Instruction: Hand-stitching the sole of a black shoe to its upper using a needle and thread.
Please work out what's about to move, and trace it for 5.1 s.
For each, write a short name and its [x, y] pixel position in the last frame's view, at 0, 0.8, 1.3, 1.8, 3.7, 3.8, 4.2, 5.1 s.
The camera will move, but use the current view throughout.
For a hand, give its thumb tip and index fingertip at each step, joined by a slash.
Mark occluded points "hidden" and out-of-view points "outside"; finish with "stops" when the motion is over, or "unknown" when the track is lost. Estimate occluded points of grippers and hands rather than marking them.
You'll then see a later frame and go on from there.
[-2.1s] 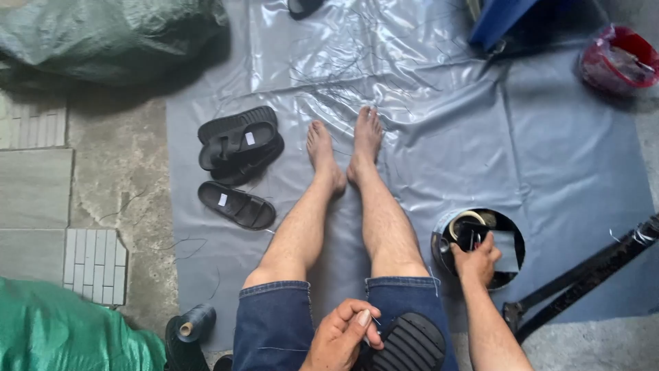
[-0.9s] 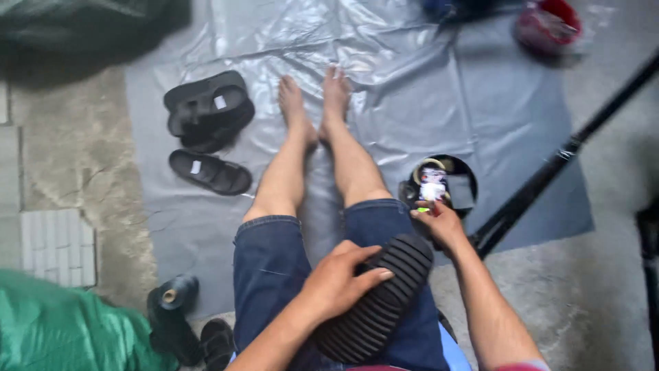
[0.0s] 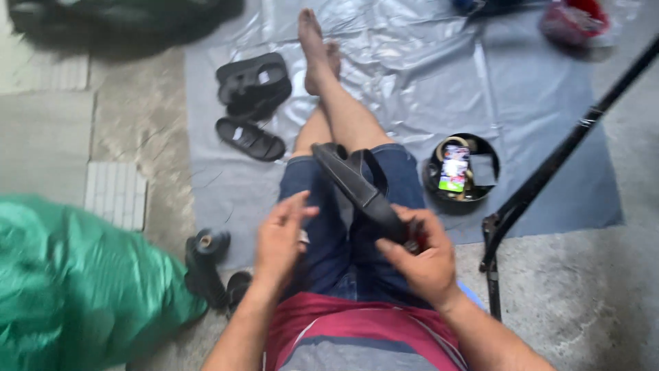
black sandal with ribbed sole: [360, 192] [345, 199] stops
stitching awl: [412, 239] [388, 232] hidden hidden [402, 206] [403, 209] [400, 221] [363, 253]
length of grey thread: hidden hidden hidden hidden [363, 216] [357, 235] [338, 230] [295, 218]
left hand: [302, 204]/[308, 197] [360, 228]/[327, 209] [356, 230]/[331, 207] [343, 236]/[331, 216] unknown
right hand: [381, 244]/[398, 222] [379, 244]/[383, 207] unknown

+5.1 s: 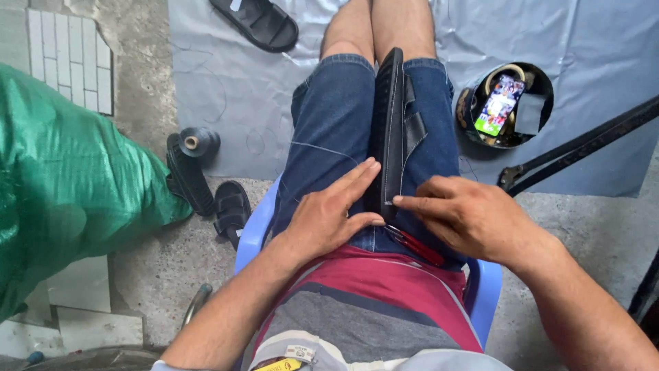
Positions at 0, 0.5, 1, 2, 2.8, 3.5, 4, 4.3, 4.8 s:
stitching awl: [399, 203] [400, 204] [432, 199] [438, 197] [425, 200] [427, 208] [405, 207] [412, 203] [402, 204]
length of grey thread: [329, 150] [329, 150] [329, 150] [329, 150] [329, 150] [378, 216] [383, 203] [387, 202] [366, 195]
left hand: [381, 222]/[378, 164] [383, 220]/[382, 166] [395, 220]/[392, 167] [403, 216]/[402, 167] [396, 220]/[397, 166] [354, 213]/[364, 201] [377, 211]/[383, 198] [369, 229]/[375, 223] [358, 202]/[359, 181]
right hand: [423, 217]/[395, 201] [427, 217]/[395, 200] [433, 217]/[404, 199] [424, 201]/[418, 196] [409, 206]/[407, 200] [418, 235]/[400, 228] [400, 204]/[395, 203] [412, 186]/[408, 189] [412, 215]/[401, 206]

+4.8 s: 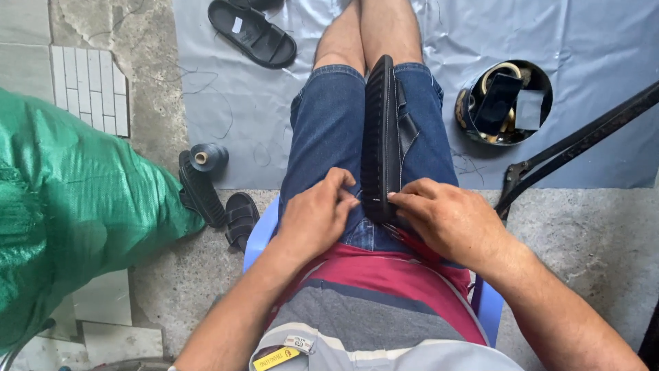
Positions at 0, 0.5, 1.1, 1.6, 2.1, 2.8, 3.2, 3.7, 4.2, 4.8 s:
black sandal with ribbed sole: [383, 138] [382, 136] [382, 141] [382, 141] [382, 141] [382, 124] [383, 139] [379, 146] stops
stitching awl: [393, 202] [400, 208] [501, 195] [426, 194] [480, 181] [426, 38] [419, 41] [403, 45] [411, 33] outside
length of grey thread: [361, 196] [367, 203] [332, 203] [277, 233] [320, 211] [393, 112] [389, 115] [388, 123] [387, 120] [394, 98]
left hand: [353, 203]/[353, 183] [360, 210]/[392, 190] [220, 211]/[232, 196] unknown
right hand: [404, 212]/[393, 204] [432, 221]/[397, 198] [487, 208]/[503, 210] [414, 205]/[412, 202] [462, 192]/[455, 184] [405, 56]/[406, 45] [400, 58]/[401, 50] [388, 55]/[388, 50] [393, 45]/[395, 40] outside

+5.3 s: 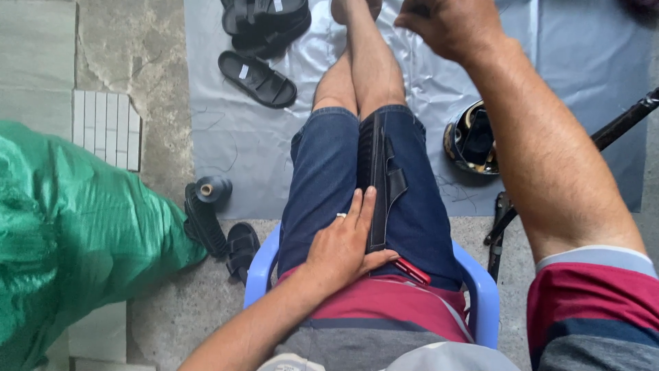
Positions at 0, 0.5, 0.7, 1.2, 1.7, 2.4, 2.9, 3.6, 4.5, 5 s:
stitching awl: [416, 8] [418, 141] [419, 195] [401, 251] [408, 252] [391, 245] [391, 243] [396, 241] [394, 238] [390, 239]
length of grey thread: [386, 134] [393, 188] [396, 215] [424, 202] [429, 206] [430, 202] [430, 202] [430, 202] hidden hidden
left hand: [397, 256]/[371, 188] [373, 267]/[373, 195] [373, 263]/[375, 196] [376, 259]/[375, 199] [376, 260]/[375, 199] [376, 257]/[375, 201] [376, 256]/[375, 200] [384, 256]/[383, 203] [384, 257]/[379, 200] [350, 263]/[356, 260]

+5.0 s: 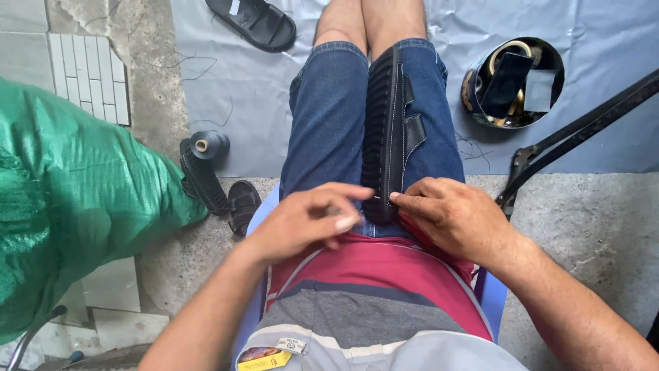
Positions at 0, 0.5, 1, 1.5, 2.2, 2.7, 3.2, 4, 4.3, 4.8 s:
stitching awl: [396, 200] [397, 201] [438, 176] [432, 186] [426, 213] [422, 219] [425, 213] [429, 202] [420, 181] [419, 175]
length of grey thread: hidden [374, 202] [421, 194] [426, 198] [397, 206] [391, 211] [425, 200] [402, 202] [392, 196] [396, 196]
left hand: [352, 227]/[358, 224] [370, 215]/[381, 186] [370, 206]/[392, 177] [410, 215]/[406, 180] [382, 201]/[388, 196] [379, 222]/[383, 219] [379, 223]/[383, 222] [378, 224]/[387, 224] [375, 228]/[384, 226] [364, 266]/[372, 274]
right hand: [407, 209]/[393, 203] [404, 212]/[391, 202] [469, 202]/[436, 170] [462, 206]/[427, 176] [403, 213]/[404, 214] [406, 228]/[407, 225] [460, 212]/[456, 191] [419, 211]/[415, 205] [398, 181]/[394, 175] [391, 177]/[389, 169]

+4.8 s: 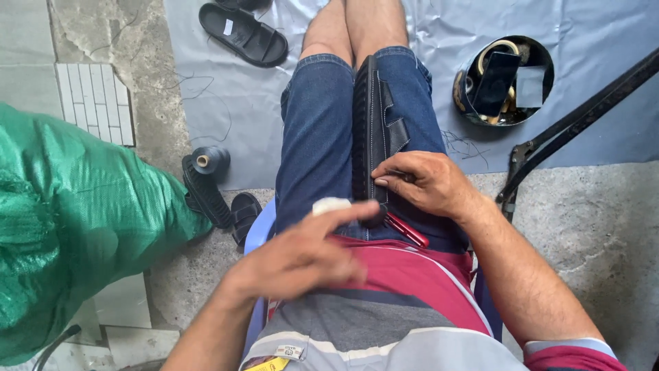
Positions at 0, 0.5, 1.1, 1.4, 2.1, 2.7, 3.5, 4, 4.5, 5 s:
stitching awl: [404, 176] [403, 172] [413, 239] [388, 200] stops
length of grey thread: [379, 198] [377, 201] [322, 209] hidden hidden hidden hidden hidden hidden hidden
left hand: [346, 267]/[356, 275] [360, 215]/[364, 193] [262, 186]/[272, 177] [357, 217]/[358, 167] [368, 216]/[366, 162] [371, 217]/[369, 163] [376, 217]/[371, 162] [380, 217]/[376, 162] [342, 228]/[348, 226] [364, 213]/[366, 188]
right hand: [376, 179]/[374, 172] [376, 177]/[377, 169] [405, 248]/[402, 229] [412, 208]/[382, 195] [417, 204]/[384, 195] [418, 209]/[385, 197] [402, 204]/[386, 198] [398, 202]/[387, 195] [397, 203]/[384, 198] [392, 205]/[383, 198]

